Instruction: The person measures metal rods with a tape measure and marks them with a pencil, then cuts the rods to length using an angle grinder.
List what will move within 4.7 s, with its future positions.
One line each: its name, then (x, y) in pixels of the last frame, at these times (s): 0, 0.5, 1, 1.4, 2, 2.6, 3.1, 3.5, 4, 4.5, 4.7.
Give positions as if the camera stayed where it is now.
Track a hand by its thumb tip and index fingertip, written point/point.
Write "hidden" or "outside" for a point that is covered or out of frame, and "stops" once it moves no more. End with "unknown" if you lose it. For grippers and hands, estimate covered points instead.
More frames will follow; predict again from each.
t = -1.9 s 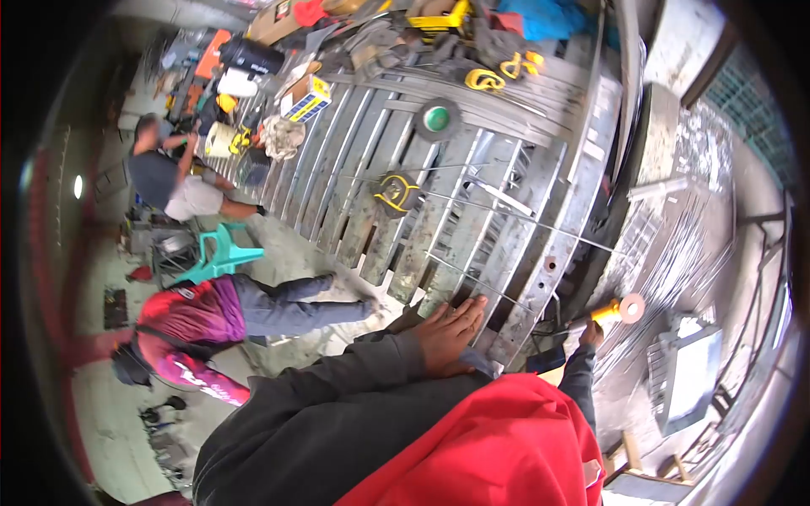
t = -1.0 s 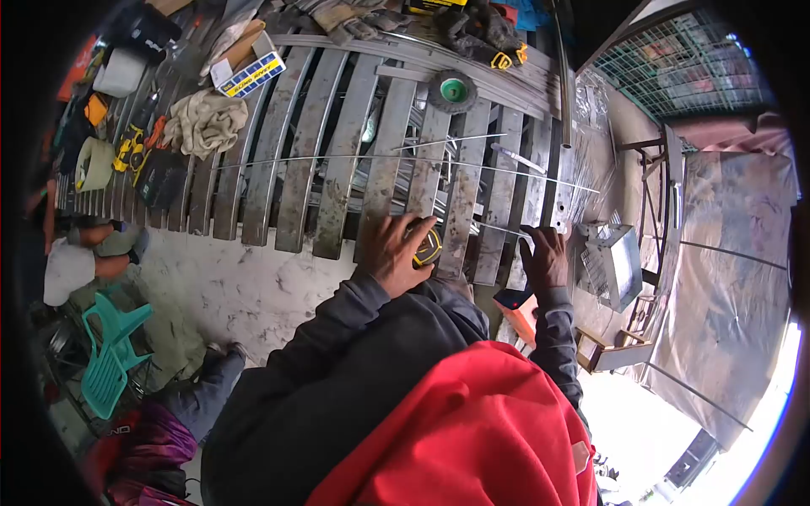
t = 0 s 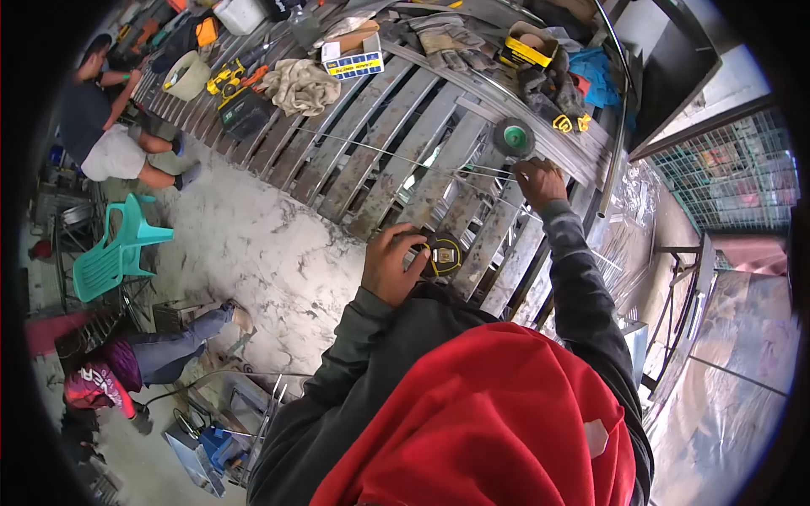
long thin metal rod: (443, 173) (443, 173) (443, 173) (443, 173) (443, 173) (443, 173) (443, 173) (502, 202) (490, 223) (483, 237) (478, 237)
short thin metal rod: (500, 172) (501, 169) (508, 171) (511, 169) (525, 175) stops
left hand: (426, 253)/(421, 239) (437, 257)/(434, 246) (436, 257)/(434, 245) (438, 256)/(435, 246) (446, 249)/(437, 240) (444, 271)/(451, 240) (447, 263)/(452, 240) (450, 262)/(454, 240) (449, 253)/(450, 237) (426, 211)/(423, 197) (425, 209)/(423, 195)
right hand: (517, 176)/(516, 171) (514, 185)/(517, 175) (520, 179)/(524, 173) (530, 165)/(533, 163) (570, 211)/(571, 209) (529, 203)/(530, 200) (516, 214)/(518, 205) (512, 212)/(517, 209) (544, 266)/(550, 264) (549, 281)/(555, 282) (552, 281)/(558, 281)

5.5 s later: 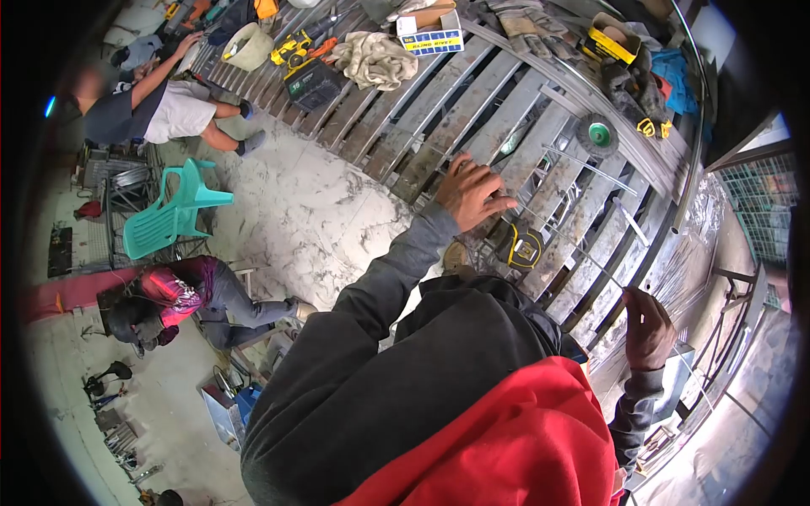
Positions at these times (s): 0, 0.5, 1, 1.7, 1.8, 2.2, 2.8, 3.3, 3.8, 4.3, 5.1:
long thin metal rod: (567, 240) (575, 244) (591, 238) (597, 235) (591, 230) (565, 229) (374, 32) (483, 98) (531, 224) (557, 214) (559, 231)
left hand: (514, 207)/(493, 191) (515, 207)/(494, 192) (516, 195)/(491, 187) (457, 152)/(434, 143) (460, 155)/(436, 144) (510, 208)/(498, 190) (397, 48)/(407, 29) (473, 94)/(482, 73) (506, 201)/(498, 206) (503, 210)/(504, 187) (503, 203)/(513, 194)
right hand: (630, 296)/(633, 292) (634, 294)/(639, 288) (648, 290)/(652, 289) (654, 281)/(659, 292) (645, 279)/(652, 291) (650, 267)/(655, 285) (625, 277)/(627, 268) (588, 288)/(588, 272) (651, 313)/(656, 301) (611, 265)/(618, 252) (598, 266)/(604, 256)

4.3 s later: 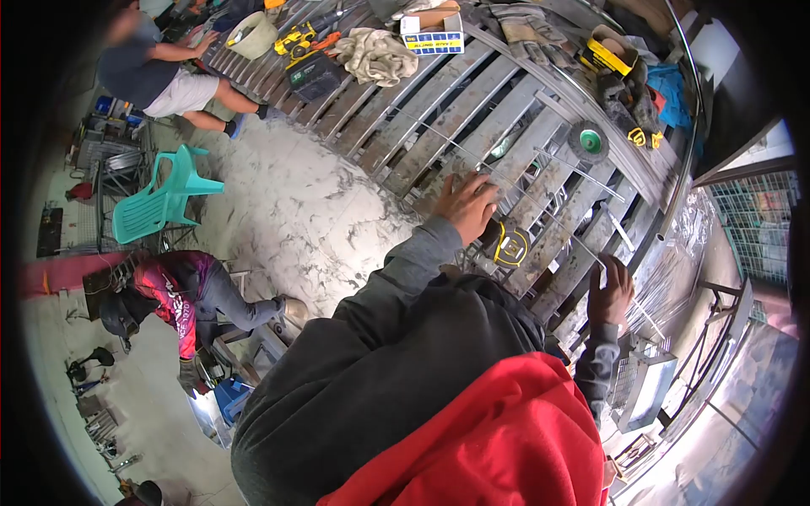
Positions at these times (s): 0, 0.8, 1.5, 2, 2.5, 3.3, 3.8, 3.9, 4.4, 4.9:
black and yellow tape measure: (509, 247) (509, 247) (499, 256) (505, 268) (529, 271) (613, 279) (592, 259) (591, 257) (595, 259) (586, 253)
long thin metal rod: (544, 215) (545, 231) stops
left hand: (492, 209)/(494, 186) (492, 201)/(503, 193) (505, 253)/(493, 231) (494, 286)/(516, 247) (512, 273)/(522, 246) (487, 187)/(489, 166) (511, 218)/(529, 204) (510, 217)/(528, 204) stops
right hand: (596, 267)/(603, 255) (583, 267)/(590, 258) (502, 272)/(517, 232) (497, 277)/(509, 250) (507, 279)/(533, 250) (602, 273)/(607, 269) (579, 250)/(585, 247) (577, 248)/(584, 245) (580, 252)/(587, 249) (573, 246)/(580, 242)

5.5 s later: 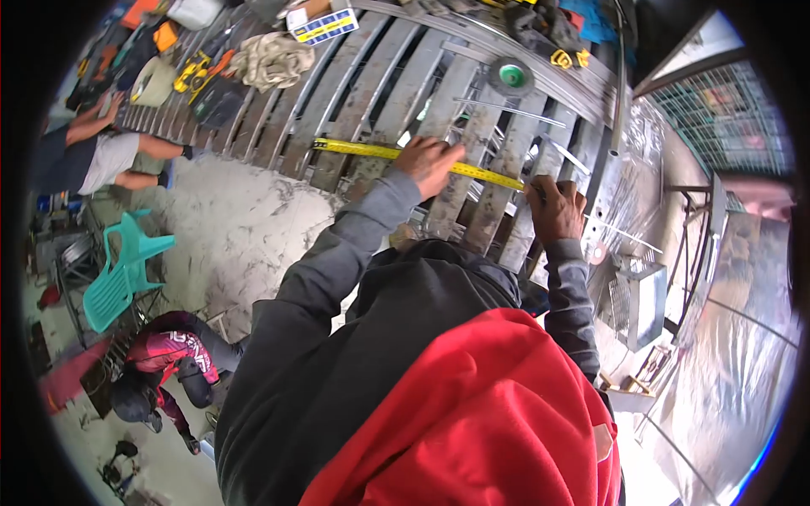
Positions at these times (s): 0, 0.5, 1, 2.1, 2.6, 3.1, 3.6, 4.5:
black and yellow tape measure: (544, 195) (573, 207) stops
left hand: (442, 171)/(457, 154) (444, 175)/(456, 154) (442, 174)/(453, 155) (482, 200)/(486, 185) (489, 219)/(488, 183) (486, 219)/(485, 181) (463, 193)/(466, 169) (434, 173)/(458, 154)
right hand: (528, 193)/(537, 184) (554, 204)/(560, 198) stops

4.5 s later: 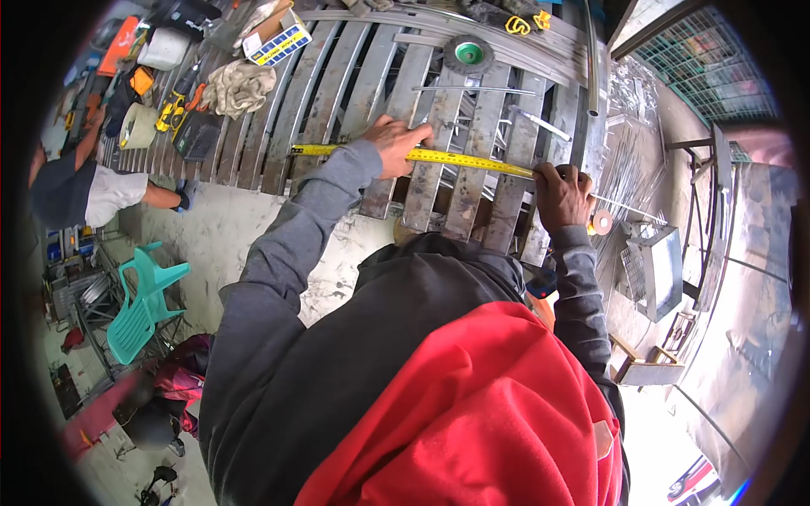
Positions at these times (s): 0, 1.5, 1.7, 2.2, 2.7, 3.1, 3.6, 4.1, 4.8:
black and yellow tape measure: (556, 178) (553, 179) (551, 177) (550, 191) (563, 197) stops
white marker pen: (548, 126) (548, 126) (548, 126) (537, 113) (532, 213) (531, 237) (529, 244) (524, 210) (517, 216)
right hand: (537, 179)/(542, 172) (536, 180)/(542, 171) (537, 169)/(545, 160) (530, 116)/(535, 110) (534, 218)/(538, 206) (514, 247)/(530, 218) (519, 256)/(535, 228) (536, 215)/(530, 192) (510, 203)/(509, 186)

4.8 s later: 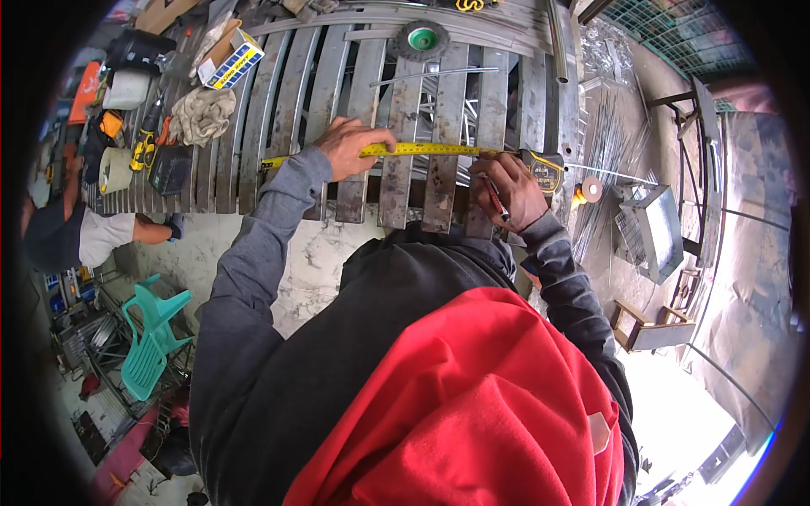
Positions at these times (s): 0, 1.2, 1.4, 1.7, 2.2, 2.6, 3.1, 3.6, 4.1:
black and yellow tape measure: (543, 171) (543, 171) (543, 171) (543, 172) (543, 172) (543, 171) (540, 167) (515, 154) (444, 160)
white marker pen: (495, 199) (491, 197) (491, 197) (492, 197) (492, 198) (493, 196) (528, 176) (518, 165) (452, 153)
left hand: (371, 164)/(386, 152) (370, 164)/(385, 152) (370, 164)/(385, 153) (370, 164)/(385, 151) (370, 164)/(385, 151) (371, 164)/(384, 153) (371, 164)/(385, 152) (365, 148)/(374, 136) (398, 158)/(395, 124)
right hand: (484, 187)/(480, 169) (480, 190)/(476, 170) (480, 189)/(477, 170) (480, 189)/(477, 170) (480, 189)/(478, 170) (481, 187)/(478, 170) (511, 173)/(521, 150) (496, 164)/(508, 131) (434, 175)/(439, 127)

